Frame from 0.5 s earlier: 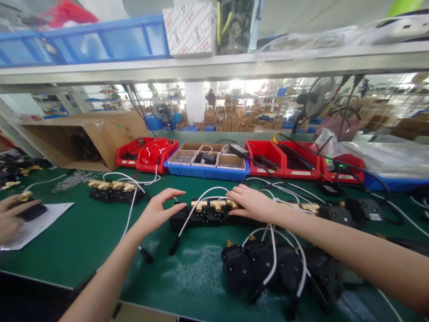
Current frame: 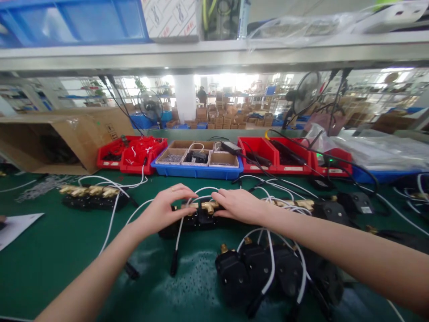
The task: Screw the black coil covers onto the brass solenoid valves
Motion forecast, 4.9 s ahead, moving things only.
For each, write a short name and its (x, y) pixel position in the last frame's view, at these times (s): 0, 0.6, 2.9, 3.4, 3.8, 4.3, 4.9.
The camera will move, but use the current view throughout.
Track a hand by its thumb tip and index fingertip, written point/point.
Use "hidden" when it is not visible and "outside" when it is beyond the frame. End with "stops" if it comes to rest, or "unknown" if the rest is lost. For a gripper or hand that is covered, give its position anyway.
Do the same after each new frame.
black-covered brass valve with white cable: (168, 225) (160, 235) hidden (158, 223) (157, 228) (161, 229) (158, 220)
left hand: (194, 208)/(196, 203) (166, 245)/(168, 227) unknown
right hand: (215, 216)/(216, 203) (215, 214)/(217, 205) (213, 213)/(215, 207) (215, 213)/(215, 205) (228, 212)/(222, 201) (204, 220)/(207, 205) (205, 218)/(208, 206)

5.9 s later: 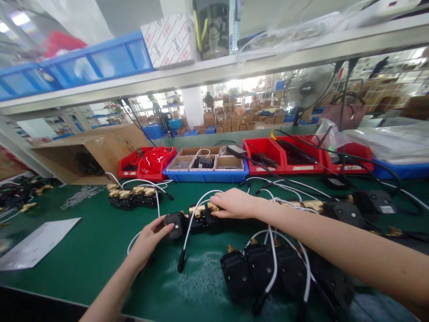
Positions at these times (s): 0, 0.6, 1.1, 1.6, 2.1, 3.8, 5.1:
black-covered brass valve with white cable: (214, 216) (211, 218) (211, 225) (208, 209) stops
black-covered brass valve with white cable: hidden (228, 217) (230, 224) (227, 215) (229, 215) (296, 202) (296, 202)
black-covered brass valve with white cable: hidden hidden (247, 212) (247, 212) (248, 210) (273, 207) (261, 203)
left hand: (174, 223)/(174, 216) (197, 218)/(199, 204) (202, 208)/(200, 210) (200, 197)/(199, 194) (226, 227)/(227, 203) (279, 181)/(266, 165) (272, 192)/(269, 191)
right hand: (212, 215)/(216, 207) (211, 215)/(215, 207) (208, 213)/(217, 214) (209, 198)/(210, 193) (252, 221)/(245, 198) (294, 168)/(296, 181) (283, 197)/(276, 187)

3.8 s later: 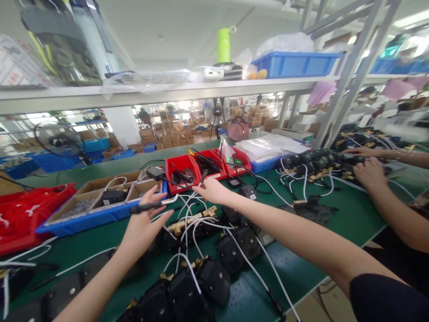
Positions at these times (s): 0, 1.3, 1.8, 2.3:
black-covered brass valve with white cable: (169, 239) (169, 233) (149, 237) (144, 242)
black-covered brass valve with white cable: (185, 232) (187, 228) (171, 233) (168, 232)
left hand: (170, 210)/(165, 195) (180, 217)/(181, 215) (178, 227)/(188, 222) (183, 224)/(179, 225)
right hand: (191, 189)/(198, 200) (192, 218)/(189, 208) (201, 217)/(192, 216) (210, 226)/(211, 217)

